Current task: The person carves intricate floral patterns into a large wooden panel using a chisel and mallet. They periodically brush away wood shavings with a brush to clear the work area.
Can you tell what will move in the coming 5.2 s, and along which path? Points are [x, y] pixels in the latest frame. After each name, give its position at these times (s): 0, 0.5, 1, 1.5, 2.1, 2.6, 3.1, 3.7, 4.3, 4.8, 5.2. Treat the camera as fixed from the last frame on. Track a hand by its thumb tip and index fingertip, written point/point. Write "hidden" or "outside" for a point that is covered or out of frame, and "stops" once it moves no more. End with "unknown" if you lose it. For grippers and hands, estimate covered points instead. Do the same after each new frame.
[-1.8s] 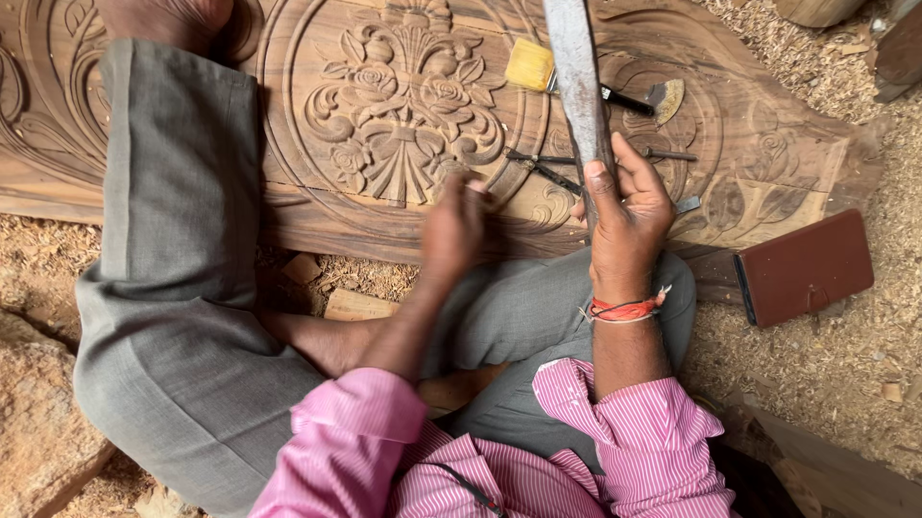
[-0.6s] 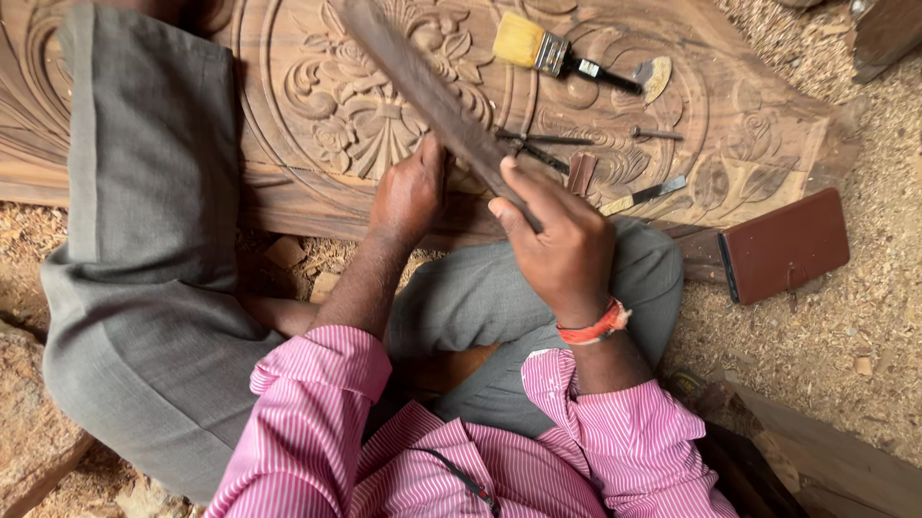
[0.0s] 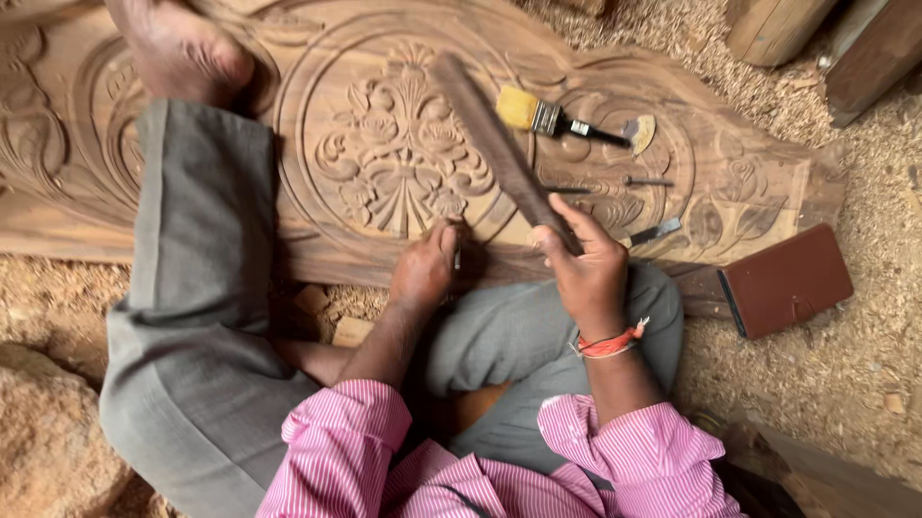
long dark wooden mallet stick: [501, 152] [562, 138] [551, 152] [548, 156] [545, 155] [543, 165] [542, 166] [542, 168] [501, 155] [356, 181] [401, 182]
thin metal carving chisel: [458, 250] [443, 245] [430, 240] [411, 230] [413, 232] [417, 231] [370, 221] [294, 208] [308, 197] [346, 201] [316, 213]
left hand: [445, 241]/[445, 234] [459, 246]/[457, 235] [453, 237]/[453, 231] [430, 226]/[429, 219] [433, 228]/[432, 221] [437, 229]/[435, 223] [388, 213]/[393, 208] [316, 199]/[313, 196] [326, 198]/[324, 194] [352, 201]/[341, 184] [331, 204]/[329, 200]
right hand: [538, 230]/[551, 195] [581, 205]/[584, 180] [572, 210]/[578, 186] [569, 210]/[576, 187] [567, 211]/[573, 189] [563, 215]/[569, 192] [563, 215]/[569, 194] [561, 217]/[569, 194] [529, 235]/[546, 201] [425, 257]/[424, 216] [452, 249]/[453, 211]

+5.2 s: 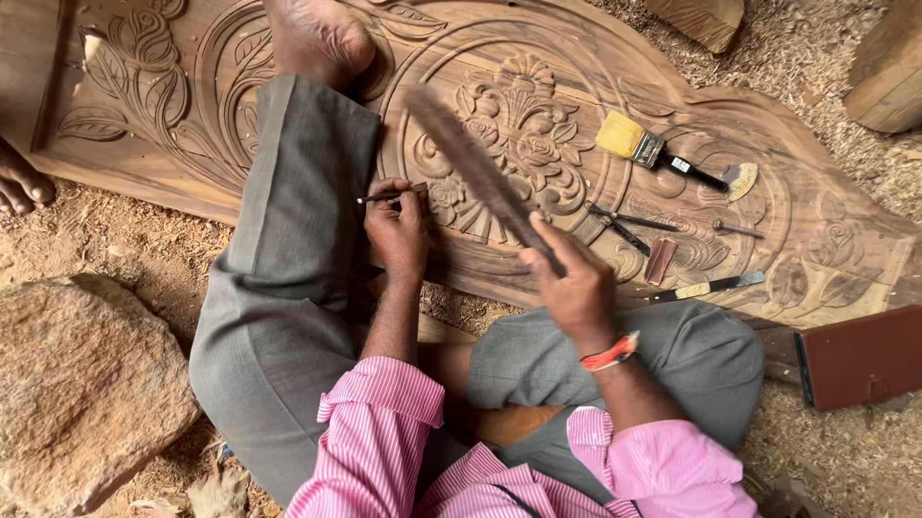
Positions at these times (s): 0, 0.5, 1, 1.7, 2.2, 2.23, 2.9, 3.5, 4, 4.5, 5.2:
long dark wooden mallet stick: [484, 178] [490, 184] [431, 195] [549, 153] [511, 174] [508, 177] [476, 186] [462, 176] [504, 171] [444, 186] [550, 163]
thin metal carving chisel: [389, 197] [391, 188] [383, 189] [373, 190] [385, 189] [383, 188] [404, 185] [437, 195] [413, 189] [412, 182] [412, 172]
left hand: [405, 190]/[403, 185] [404, 186]/[401, 182] [423, 214]/[416, 193] [397, 186]/[397, 189] [405, 192]/[406, 195] [405, 191]/[406, 194] [416, 189]/[413, 188] [424, 197]/[429, 184] [430, 192]/[424, 190] [428, 206]/[420, 175] [429, 193]/[412, 190]
right hand: [525, 254]/[533, 215] [533, 255]/[547, 223] [503, 276]/[501, 243] [580, 233]/[596, 205] [550, 246]/[566, 217] [549, 246]/[564, 217] [529, 261]/[540, 232] [516, 251]/[525, 215] [548, 247]/[561, 218] [511, 262]/[519, 229] [572, 232]/[584, 206]

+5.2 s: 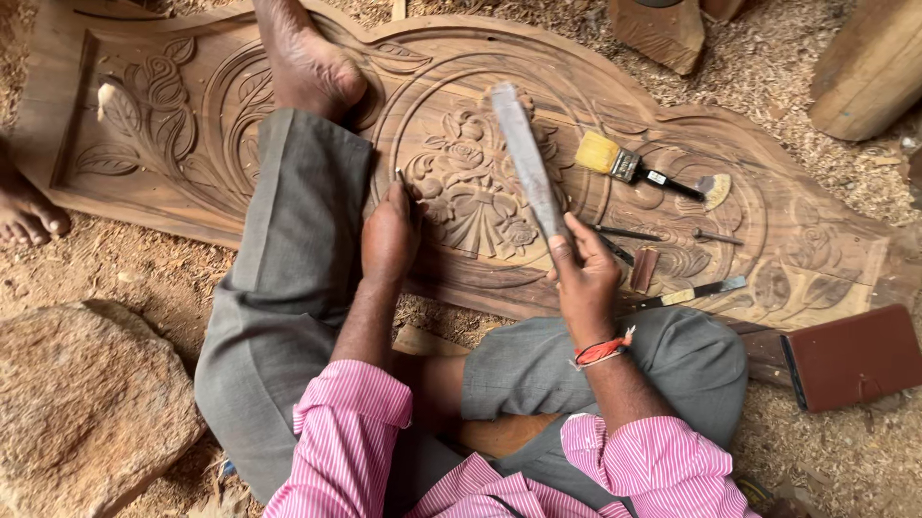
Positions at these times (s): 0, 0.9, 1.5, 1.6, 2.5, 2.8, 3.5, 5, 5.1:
long dark wooden mallet stick: [534, 176] [536, 173] [531, 171] [526, 167] [596, 121] [608, 108] [618, 129] stops
thin metal carving chisel: [403, 184] [389, 226] [382, 218] [381, 212] [522, 243] [537, 227] [562, 210] stops
left hand: [420, 202]/[403, 199] [403, 212]/[396, 216] [397, 203]/[393, 210] [397, 200]/[393, 207] [533, 255]/[515, 239] [542, 248]/[527, 218] [386, 211]/[373, 191] [399, 222]/[379, 202] [401, 224]/[382, 202]
right hand: [555, 239]/[567, 214] [555, 235]/[567, 211] [553, 237]/[565, 212] [552, 237]/[563, 213] [631, 180]/[644, 145] [654, 163]/[669, 128] [657, 233]/[670, 242] [441, 172]/[446, 164] [440, 163]/[447, 159]

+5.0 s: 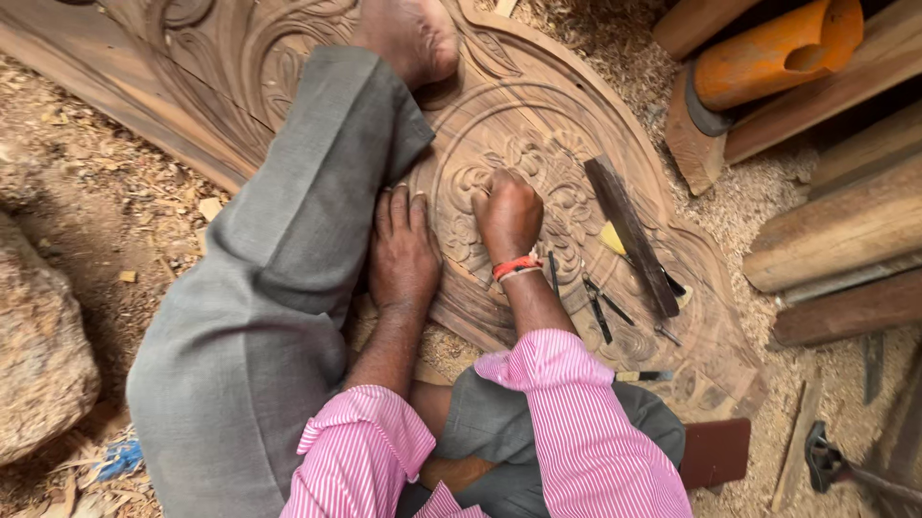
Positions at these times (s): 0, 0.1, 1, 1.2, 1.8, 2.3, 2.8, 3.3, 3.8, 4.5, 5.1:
small folded reddish-brown sandpaper: hidden hidden [546, 200] [538, 209] [524, 203] [520, 208] [517, 213] [523, 217] [530, 221] hidden hidden
right hand: [480, 191]/[491, 188] [484, 183]/[494, 184] [543, 198]/[542, 193] [535, 211]/[540, 204] [524, 200]/[525, 198] [532, 212]/[530, 209] [515, 217]/[520, 211] [531, 219]/[533, 219] [529, 224]/[529, 219] [495, 238]/[490, 233] [494, 222]/[504, 221]

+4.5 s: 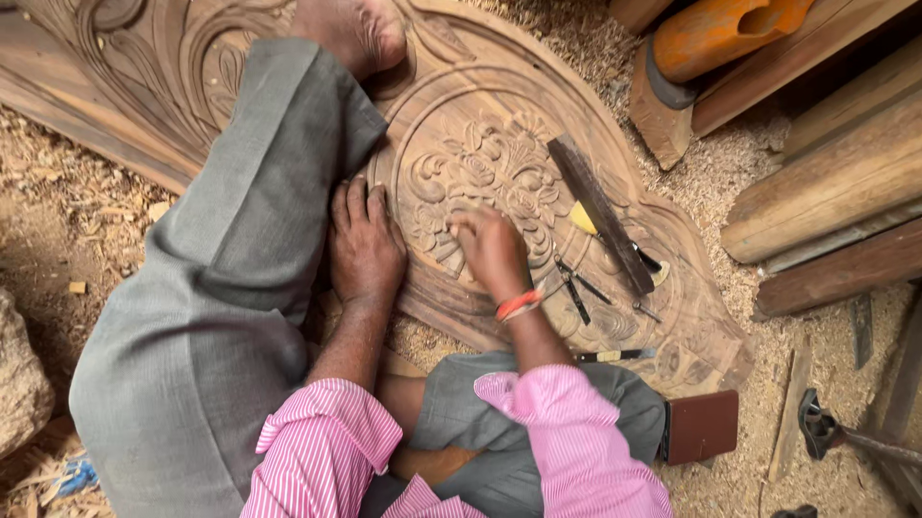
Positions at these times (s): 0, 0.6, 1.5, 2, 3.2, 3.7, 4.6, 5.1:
small folded reddish-brown sandpaper: hidden hidden [529, 288] [533, 275] [492, 258] [495, 260] [557, 236] [493, 297]
left hand: [389, 219]/[374, 185] [389, 218]/[374, 186] [390, 212]/[375, 178] [393, 208]/[383, 179] [391, 206]/[382, 175] [390, 204]/[383, 173] [388, 208]/[381, 176] [483, 284]/[474, 299]
right hand: [455, 229]/[450, 224] [455, 213]/[464, 212] [531, 287]/[527, 280] [530, 281]/[536, 280] [493, 269]/[495, 270] [490, 265]/[494, 267] [556, 236]/[555, 232] [511, 301]/[505, 292]

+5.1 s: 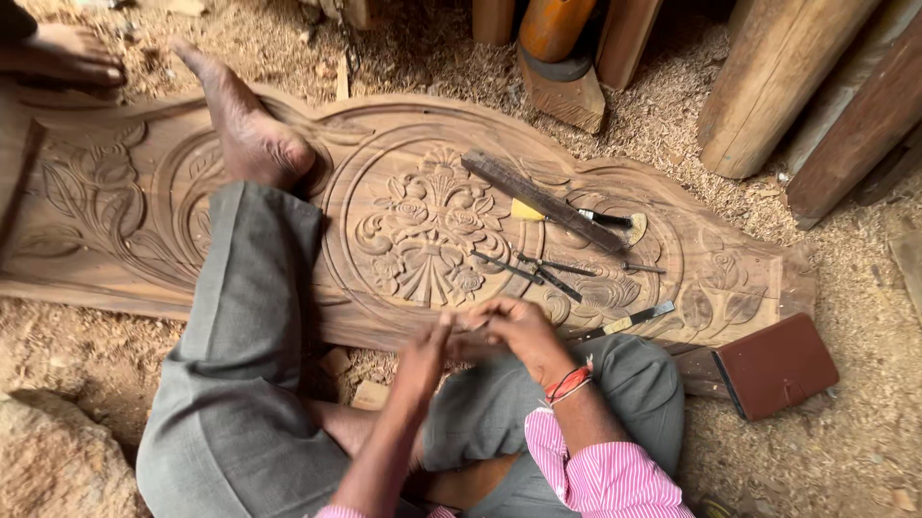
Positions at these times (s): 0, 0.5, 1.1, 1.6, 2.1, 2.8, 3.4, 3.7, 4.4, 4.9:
small folded reddish-brown sandpaper: [464, 325] [461, 324] [455, 280] [454, 280] [447, 301] [445, 294] [440, 257] [438, 292] [450, 284] [451, 294]
left hand: [444, 318]/[453, 334] [461, 326]/[463, 333] [419, 316]/[415, 306] [418, 318]/[415, 308] [412, 318]/[410, 308] [408, 309]/[405, 299] [409, 313]/[408, 301] [406, 315]/[403, 306] [403, 320]/[400, 310] [409, 315]/[407, 303]
right hand: [482, 322]/[474, 316] [466, 323]/[473, 307] [452, 292]/[460, 296] [443, 286]/[456, 296] [444, 304]/[457, 310] [439, 280]/[454, 294] [440, 266]/[450, 278] [436, 295]/[447, 304] [443, 292]/[456, 300] [450, 296]/[460, 300]

